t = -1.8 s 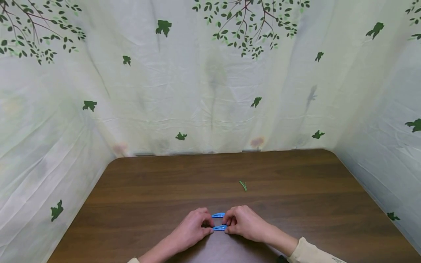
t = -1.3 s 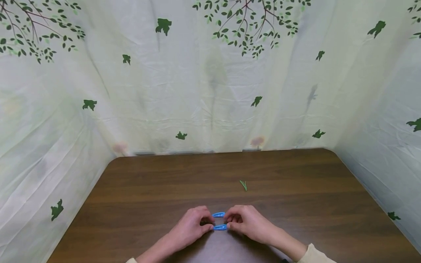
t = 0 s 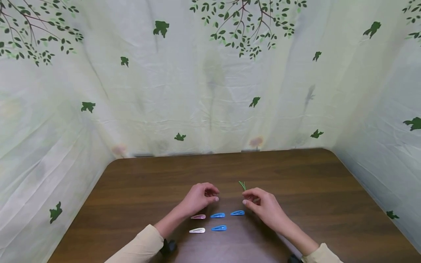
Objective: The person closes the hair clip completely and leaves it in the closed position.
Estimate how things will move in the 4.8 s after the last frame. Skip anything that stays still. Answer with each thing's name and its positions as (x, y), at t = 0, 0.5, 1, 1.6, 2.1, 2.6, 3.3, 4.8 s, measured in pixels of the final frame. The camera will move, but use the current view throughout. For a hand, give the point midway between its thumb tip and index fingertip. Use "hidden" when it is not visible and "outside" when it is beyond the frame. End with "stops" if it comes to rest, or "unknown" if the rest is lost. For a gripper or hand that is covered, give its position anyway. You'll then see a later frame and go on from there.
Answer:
green snap hair clip: (243, 186) (243, 186) (243, 186) (242, 185) (242, 184) (241, 186) (240, 188) (234, 185)
left hand: (212, 196) (215, 186) (216, 182) (222, 182) (223, 183) (223, 183) (221, 185) (211, 188)
right hand: (237, 199) (240, 190) (241, 188) (238, 187) (238, 187) (237, 187) (237, 188) (231, 186)

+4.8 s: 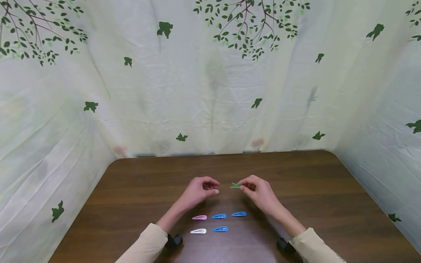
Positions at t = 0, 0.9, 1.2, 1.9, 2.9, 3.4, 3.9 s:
green snap hair clip: (236, 186) (232, 193) (227, 199) (222, 204) (225, 204) (224, 203) (230, 204)
left hand: (213, 188) (212, 196) (213, 202) (213, 207) (215, 205) (215, 206) (219, 207)
right hand: (232, 187) (229, 194) (225, 200) (221, 206) (224, 202) (224, 202) (227, 206)

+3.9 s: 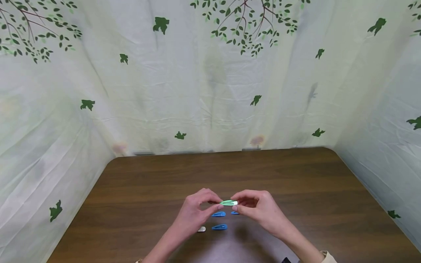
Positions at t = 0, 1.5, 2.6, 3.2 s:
green snap hair clip: (229, 203) (239, 216) (240, 220) (241, 222)
left hand: (218, 206) (227, 219) (229, 223) (229, 225)
right hand: (225, 205) (236, 217) (238, 221) (239, 223)

